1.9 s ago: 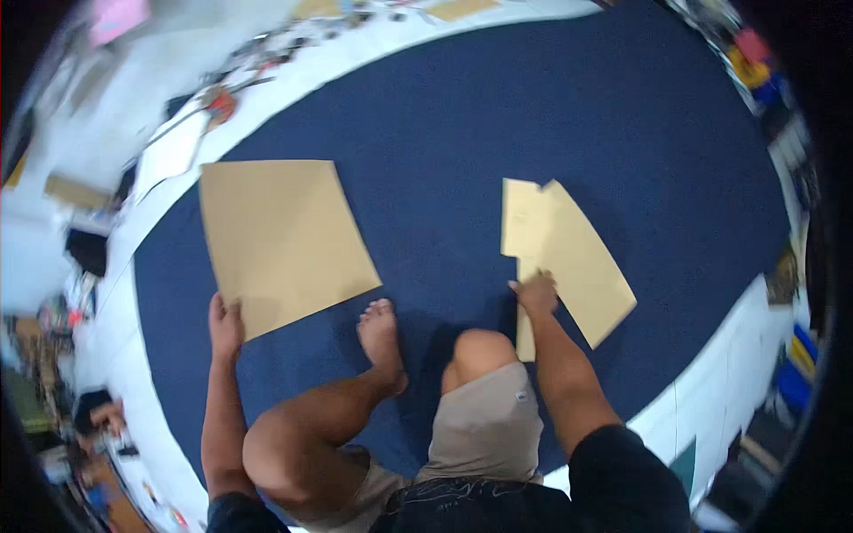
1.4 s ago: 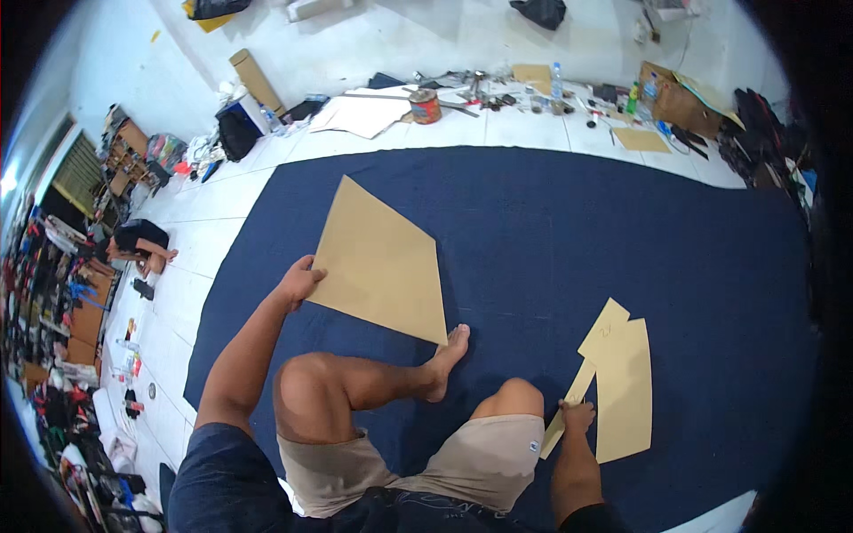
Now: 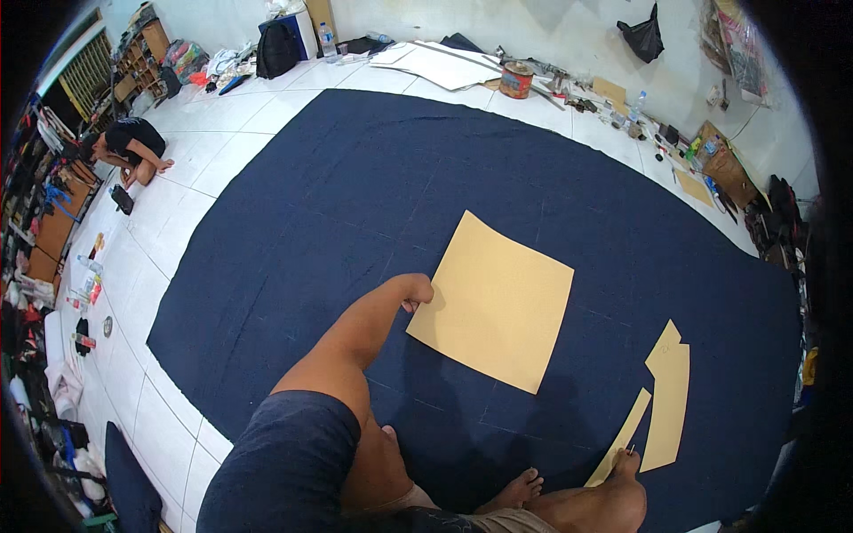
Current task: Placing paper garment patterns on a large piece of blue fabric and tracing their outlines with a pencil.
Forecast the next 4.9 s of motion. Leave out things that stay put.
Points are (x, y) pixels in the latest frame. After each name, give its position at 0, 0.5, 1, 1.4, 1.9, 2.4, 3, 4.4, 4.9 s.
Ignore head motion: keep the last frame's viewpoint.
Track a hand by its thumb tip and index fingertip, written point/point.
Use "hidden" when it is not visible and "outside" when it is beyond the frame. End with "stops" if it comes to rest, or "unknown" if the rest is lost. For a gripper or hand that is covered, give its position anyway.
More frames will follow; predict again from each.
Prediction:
large square tan paper pattern: (494, 301) (488, 316) (481, 316) (477, 319) (472, 320) (474, 324) stops
left hand: (426, 303)/(425, 304) (417, 316)/(410, 316) (400, 319)/(394, 319) (398, 319)/(391, 318) (389, 320)/(380, 321) (391, 315)/(378, 311) (406, 307)/(399, 299) (401, 311)/(391, 304) (491, 327)/(489, 318)
right hand: (620, 450)/(623, 455) (694, 325)/(703, 334) (608, 367)/(616, 362) (654, 378)/(664, 377) (655, 377)/(663, 380) (657, 381)/(663, 386) (665, 379)/(671, 384) (650, 377)/(657, 382) (651, 376)/(659, 380)

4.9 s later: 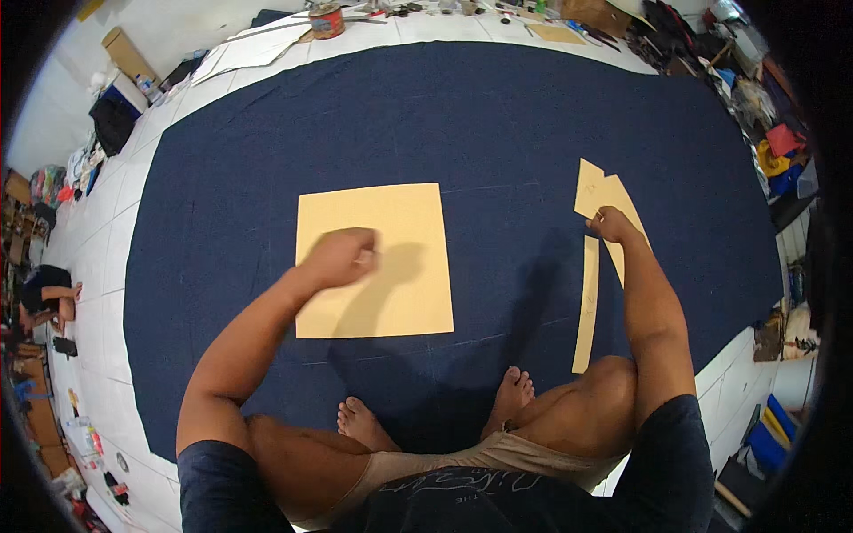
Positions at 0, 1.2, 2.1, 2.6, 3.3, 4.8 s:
left hand: (373, 259)/(369, 250) (423, 286)/(418, 274) (322, 290)/(316, 277) stops

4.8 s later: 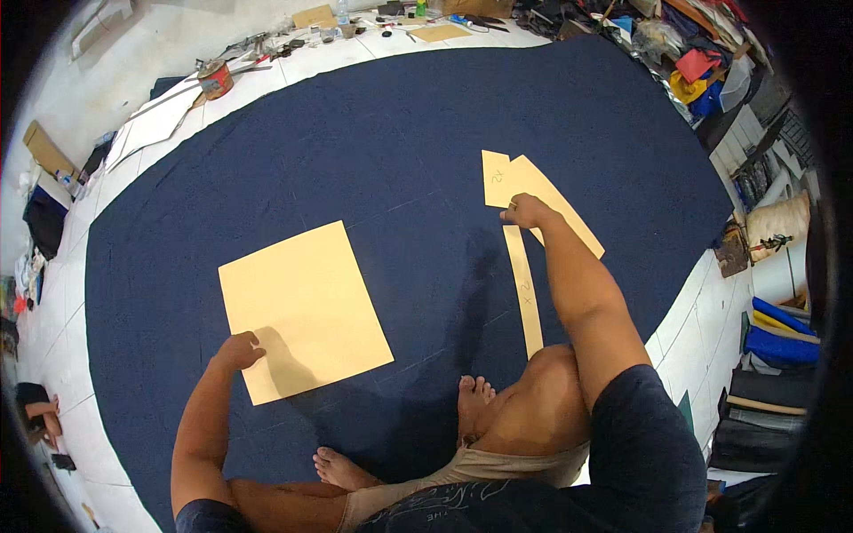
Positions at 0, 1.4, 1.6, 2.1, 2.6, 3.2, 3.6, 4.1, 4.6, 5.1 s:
large square tan paper pattern: (301, 313) (301, 313) (301, 313) (301, 313) (304, 313) (299, 315) (267, 328) (261, 332) (248, 341) (241, 357)
wide rectangular tan paper pattern: (554, 208) (554, 208) (554, 208) (554, 208) (554, 208) (554, 208) (554, 208) (554, 214) (560, 211) (556, 244)
left hand: (265, 353)/(255, 344) (229, 355)/(216, 351) (230, 357)/(216, 352) (227, 357)/(215, 354) (257, 342)/(226, 339) (242, 341)/(239, 340) (212, 358)/(214, 359) (194, 366)/(194, 366) (189, 380)/(186, 384) (188, 390)/(189, 392)
right hand: (503, 216)/(514, 211) (543, 235)/(553, 242) (540, 238)/(550, 244) (551, 243)/(562, 248) (560, 249)/(573, 259) (561, 251)/(571, 257) (554, 246)/(565, 253) (572, 279)/(581, 285) (573, 274)/(577, 285) (594, 312)/(599, 319)

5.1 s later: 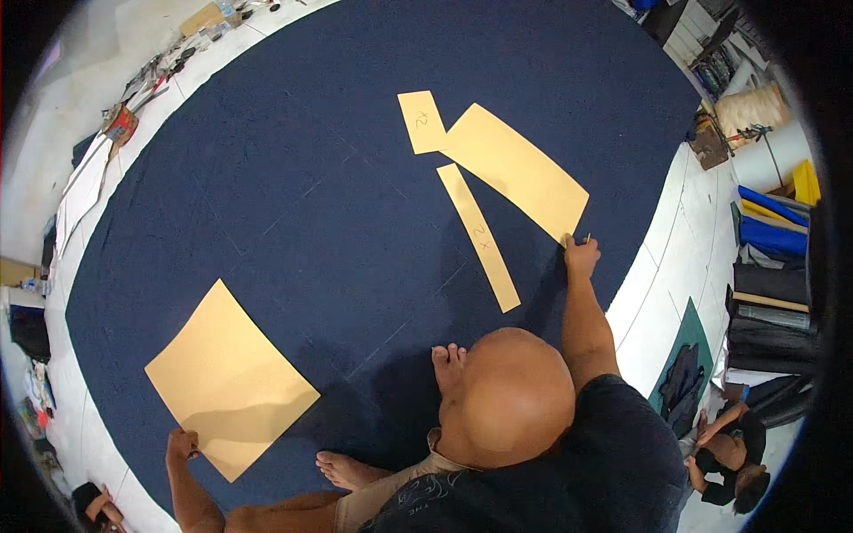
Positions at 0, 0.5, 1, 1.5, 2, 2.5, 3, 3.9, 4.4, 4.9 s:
large square tan paper pattern: (229, 380) (222, 382) (217, 419) stops
wide rectangular tan paper pattern: (518, 171) (527, 169) (527, 169) (527, 169) (548, 233) (546, 269) stops
narrow tan paper strip marked X2: (481, 237) (481, 237) (467, 193) (428, 281) stops
small tan paper rectangle marked X2: (421, 121) (443, 116) (410, 134) stops
left hand: (197, 427)/(199, 428) (188, 439)/(190, 440) (187, 454)/(175, 454) (182, 417)/(173, 415) (185, 412)/(178, 408) (188, 401)/(182, 396) (186, 403)/(180, 399) stops
right hand: (581, 236)/(588, 242) (429, 158)/(445, 141) (452, 201)/(473, 181) (433, 238)/(443, 216) (562, 302)/(566, 283) (583, 332)/(595, 346) (574, 340)/(585, 350) stops

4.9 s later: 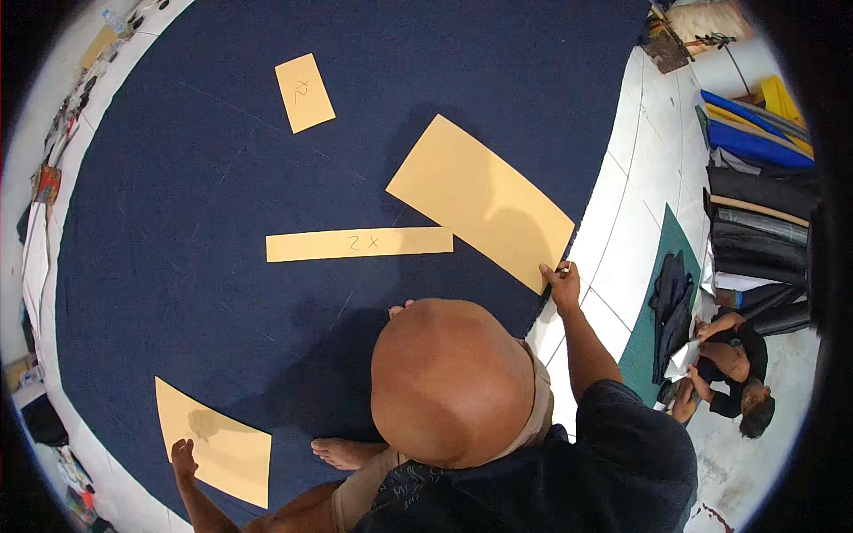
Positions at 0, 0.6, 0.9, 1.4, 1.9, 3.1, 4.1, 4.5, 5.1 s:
wide rectangular tan paper pattern: (481, 201) (483, 201) (480, 202) (490, 199) (467, 187) (483, 203) (530, 134) (527, 119) (324, 101)
left hand: (190, 440)/(185, 439) (190, 437)/(185, 436) (188, 437)/(184, 436) (195, 434)/(188, 432) (199, 403)/(188, 401) (193, 422)/(185, 421) (195, 426)/(184, 420) (195, 413)/(183, 407) (206, 395)/(193, 388)
right hand: (542, 267)/(557, 270) (543, 266)/(558, 269) (542, 265)/(557, 268) (548, 264)/(562, 265) (463, 224)/(466, 211) (537, 260)/(546, 265) (574, 190)/(578, 193) (564, 182)/(564, 186) (377, 141)/(387, 140)

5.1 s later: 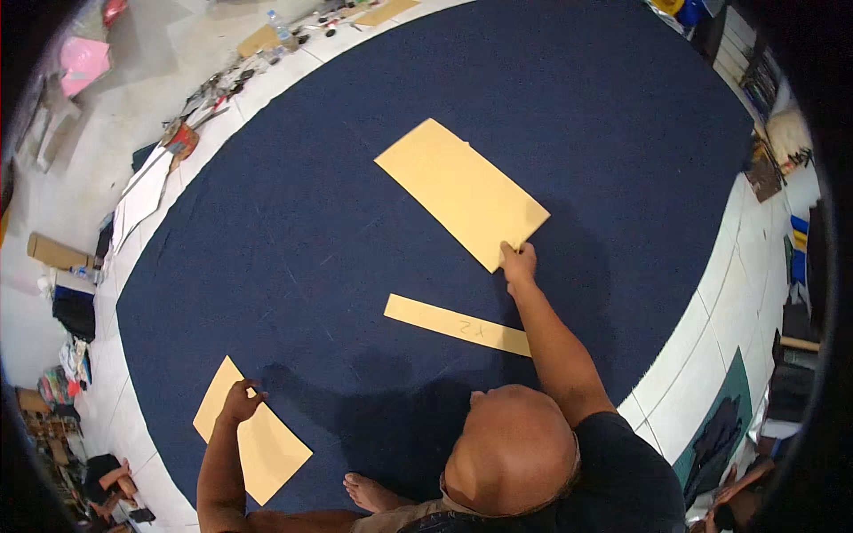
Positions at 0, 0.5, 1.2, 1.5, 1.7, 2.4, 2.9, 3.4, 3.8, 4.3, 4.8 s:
wide rectangular tan paper pattern: (462, 193) (447, 189) (350, 107) (346, 107) (349, 104) (398, 147) (446, 190) (412, 245) stops
left hand: (262, 398)/(251, 386) (315, 294)/(303, 288) (343, 278)/(316, 278) (345, 278)/(318, 279) (346, 277)/(320, 278) (341, 275)/(314, 274) (240, 323)/(227, 319) (232, 357)/(228, 359) (221, 354)/(214, 351) stops
right hand: (497, 242)/(505, 243) (506, 243)/(506, 243) (391, 141)/(395, 144) (394, 141)/(398, 145) (396, 140)/(400, 144) (447, 199)/(449, 198) (498, 241)/(495, 242) (492, 162)/(506, 164) (362, 182)/(386, 173) (408, 186)/(426, 179) (442, 167)/(449, 165)

